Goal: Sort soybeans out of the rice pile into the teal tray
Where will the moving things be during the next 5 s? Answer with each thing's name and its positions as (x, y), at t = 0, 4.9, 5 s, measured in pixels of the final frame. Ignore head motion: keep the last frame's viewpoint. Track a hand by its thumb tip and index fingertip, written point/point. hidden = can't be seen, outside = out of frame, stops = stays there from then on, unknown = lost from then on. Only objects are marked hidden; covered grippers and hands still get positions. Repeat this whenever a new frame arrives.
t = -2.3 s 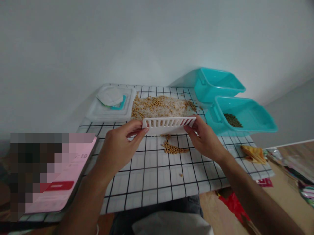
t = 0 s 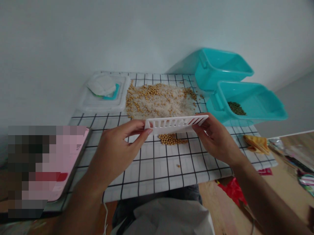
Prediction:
white slotted plastic scraper: (174, 125) hidden (247, 173)
teal tray with soybeans: (247, 103) outside outside
left hand: (151, 131)/(151, 128) outside/(156, 225) outside/(161, 213)

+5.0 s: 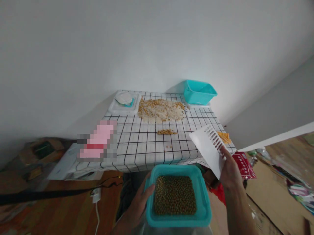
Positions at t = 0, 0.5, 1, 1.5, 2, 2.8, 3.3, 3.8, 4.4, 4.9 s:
white slotted plastic scraper: (210, 149) (191, 158) (183, 161) (217, 152) (203, 150) (179, 128) (173, 146) (185, 148) (189, 125) (190, 132)
teal tray with soybeans: (178, 196) (176, 191) (175, 190) (176, 187) (173, 184) (170, 183) stops
left hand: (151, 184)/(158, 171) (153, 181)/(155, 169) (152, 182)/(152, 170) (153, 177)/(153, 168) (151, 174)/(151, 166) (148, 172)/(148, 166) stops
right hand: (219, 147)/(212, 143) (204, 159)/(200, 155) (195, 162)/(188, 159) (227, 158)/(226, 152) (209, 152)/(208, 149) (187, 130)/(185, 126) (186, 149)/(179, 144) (193, 150)/(188, 145) (196, 128)/(195, 124) (197, 135)/(195, 131)

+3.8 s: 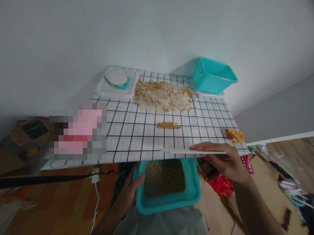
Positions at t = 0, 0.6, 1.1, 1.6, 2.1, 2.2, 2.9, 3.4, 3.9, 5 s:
white slotted plastic scraper: (192, 151) (199, 119) (199, 129) (196, 144) (197, 173) (198, 173) (176, 114) (178, 114) (176, 116) (180, 116)
small cluster of soybeans: (168, 125) (168, 125) (168, 128) (168, 135) (164, 125) stops
right hand: (204, 154)/(198, 148) (208, 124)/(206, 119) (208, 134)/(207, 128) (206, 152)/(204, 144) (213, 181)/(206, 174) (215, 180)/(208, 173) (185, 117)/(182, 112) (187, 117)/(185, 111) (185, 118)/(183, 114) (188, 119)/(185, 114)

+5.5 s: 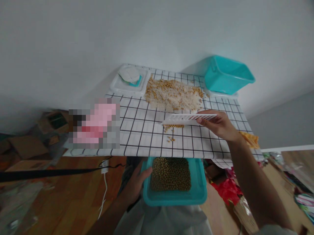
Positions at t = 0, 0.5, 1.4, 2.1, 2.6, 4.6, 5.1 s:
white slotted plastic scraper: (188, 119) (186, 129) (198, 134) (185, 151) (193, 176) (300, 128) (257, 102)
teal tray with soybeans: (174, 180) (174, 180) (173, 178) (173, 178) (173, 179) (263, 115) (239, 100)
small cluster of soybeans: (172, 129) (173, 139) (176, 144) hidden hidden hidden hidden
left hand: (150, 166)/(153, 156) (150, 166)/(153, 154) (151, 165)/(152, 153) (150, 164)/(152, 154) (151, 164)/(153, 154) (255, 96)/(236, 89) (233, 85)/(228, 85)
right hand: (198, 122)/(195, 117) (198, 133)/(194, 127) (207, 143)/(206, 134) (198, 161)/(191, 154) (210, 188)/(207, 183) outside/(308, 123) (269, 102)/(261, 102)

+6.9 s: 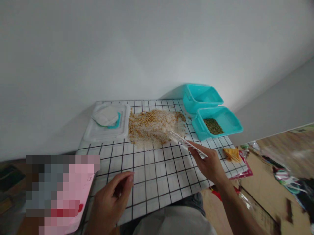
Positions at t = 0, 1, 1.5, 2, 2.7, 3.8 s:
white slotted plastic scraper: (185, 143) (189, 142) (191, 144) (192, 144) (190, 148) (194, 155)
left hand: (133, 181)/(132, 176) (130, 180)/(129, 176) (135, 178)/(134, 174) (149, 161)/(147, 159) (156, 146)/(156, 145) (154, 147)/(154, 146)
right hand: (192, 150)/(187, 141) (196, 148)/(191, 141) (197, 150)/(192, 143) (198, 151)/(193, 143) (197, 155)/(191, 147) (201, 162)/(195, 153)

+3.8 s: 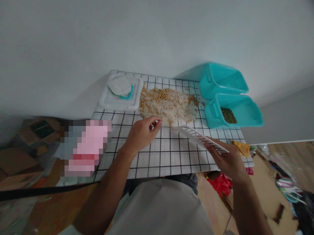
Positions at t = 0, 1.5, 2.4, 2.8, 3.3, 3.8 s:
white slotted plastic scraper: (200, 138) (196, 140) (194, 144) (196, 144) (196, 135) (195, 140)
right hand: (206, 146)/(202, 137) (204, 150)/(199, 141) (202, 153)/(196, 143) (205, 153)/(199, 143) (203, 142)/(198, 134) (204, 149)/(197, 140)

